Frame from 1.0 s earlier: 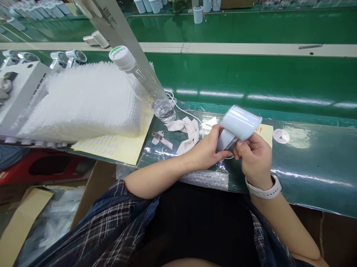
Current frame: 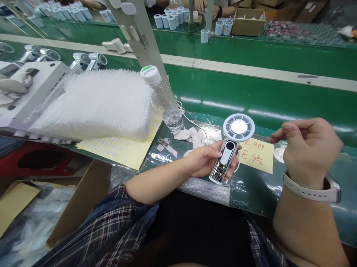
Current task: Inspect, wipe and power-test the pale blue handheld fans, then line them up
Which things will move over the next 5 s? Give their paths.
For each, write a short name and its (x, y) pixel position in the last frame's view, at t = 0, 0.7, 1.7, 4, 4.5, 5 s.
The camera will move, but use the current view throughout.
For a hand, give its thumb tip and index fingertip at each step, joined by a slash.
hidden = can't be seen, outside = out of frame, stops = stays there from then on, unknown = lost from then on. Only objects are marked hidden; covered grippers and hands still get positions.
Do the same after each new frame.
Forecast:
pale blue handheld fan: (233, 142) (234, 138) (283, 162) hidden (285, 148) (266, 144)
left hand: (224, 155)/(239, 148) (234, 169)/(233, 145) (236, 165)/(248, 148) (223, 185)/(226, 178) (141, 121)/(134, 121) unknown

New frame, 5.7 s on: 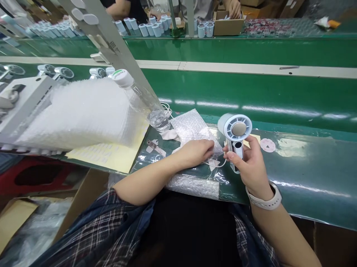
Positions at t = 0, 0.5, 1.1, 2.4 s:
pale blue handheld fan: (236, 137) (229, 139) (217, 139) (212, 139)
bubble wrap bag: (192, 128) (191, 128) (188, 122) (189, 112)
left hand: (212, 152)/(209, 153) (208, 140)/(208, 140) (204, 135)/(203, 123) (213, 162)/(226, 156)
right hand: (224, 150)/(236, 137) (219, 154)/(231, 138) (217, 153)/(218, 143) (220, 155)/(228, 150)

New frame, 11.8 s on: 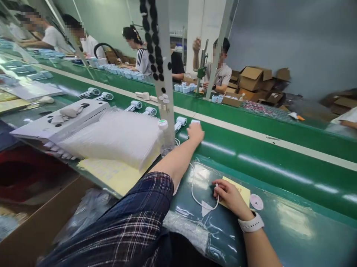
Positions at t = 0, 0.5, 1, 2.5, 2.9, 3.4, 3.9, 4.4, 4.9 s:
white charging cable: (193, 182) (194, 179) (194, 181) (183, 197) (183, 193) (184, 195) (191, 159) stops
pale blue handheld fan: (195, 125) (192, 126) hidden (189, 149) (190, 148) (190, 149) (222, 160) stops
pale blue handheld fan: (180, 123) (183, 122) hidden (183, 153) (182, 154) (185, 156) (205, 156) stops
left hand: (206, 134)/(200, 130) (193, 131)/(185, 126) unknown
right hand: (211, 185)/(210, 184) (213, 185)/(211, 183) (213, 187)/(212, 183) (195, 187)/(195, 199) (199, 184)/(199, 198) (204, 183)/(202, 196) (220, 187)/(225, 176) (224, 182)/(224, 177) (222, 181)/(223, 177)

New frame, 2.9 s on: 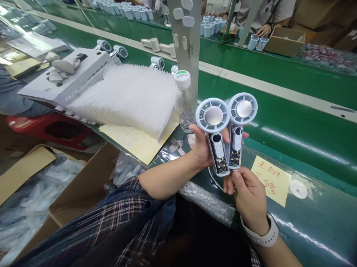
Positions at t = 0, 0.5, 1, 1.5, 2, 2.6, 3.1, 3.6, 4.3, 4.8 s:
white charging cable: (213, 179) (213, 180) (223, 135) stops
pale blue handheld fan: (240, 124) (245, 126) (310, 154) (307, 155) (298, 154) (286, 155) (291, 157) (290, 156) (291, 160) (292, 159)
pale blue handheld fan: (215, 130) (222, 135) (257, 138) (257, 141) (256, 137) (247, 135) (253, 139) (251, 140) (256, 144) (258, 149)
left hand: (190, 120)/(221, 143) (201, 129)/(231, 143) (250, 148)/(247, 145) (257, 172)/(246, 151) (255, 168)/(244, 148) (251, 154)/(239, 141) (252, 159)/(242, 146) (248, 158)/(242, 147) (248, 148)/(239, 143) (260, 168)/(251, 156)
right hand: (234, 169)/(230, 183) (238, 167)/(232, 179) (265, 178)/(268, 162) (272, 173)/(268, 163) (266, 169)/(265, 162) (263, 165)/(260, 161) (266, 163)/(261, 161) (266, 162)/(262, 162) (288, 162)/(262, 156) (285, 165)/(268, 158)

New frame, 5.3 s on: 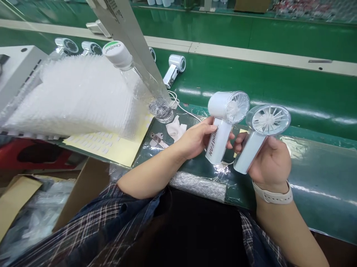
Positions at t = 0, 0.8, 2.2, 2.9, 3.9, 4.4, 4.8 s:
pale blue handheld fan: (262, 131) (264, 135) (273, 126) (266, 158) hidden hidden hidden
pale blue handheld fan: (225, 119) (206, 114) (237, 118) (223, 150) hidden (114, 196) (133, 208)
left hand: (221, 125)/(224, 125) (205, 105)/(214, 117) (229, 141)/(224, 124) (232, 139)/(241, 139) unknown
right hand: (269, 131)/(248, 135) (225, 139)/(233, 134) (280, 135)/(271, 120) (237, 167)/(265, 145) unknown

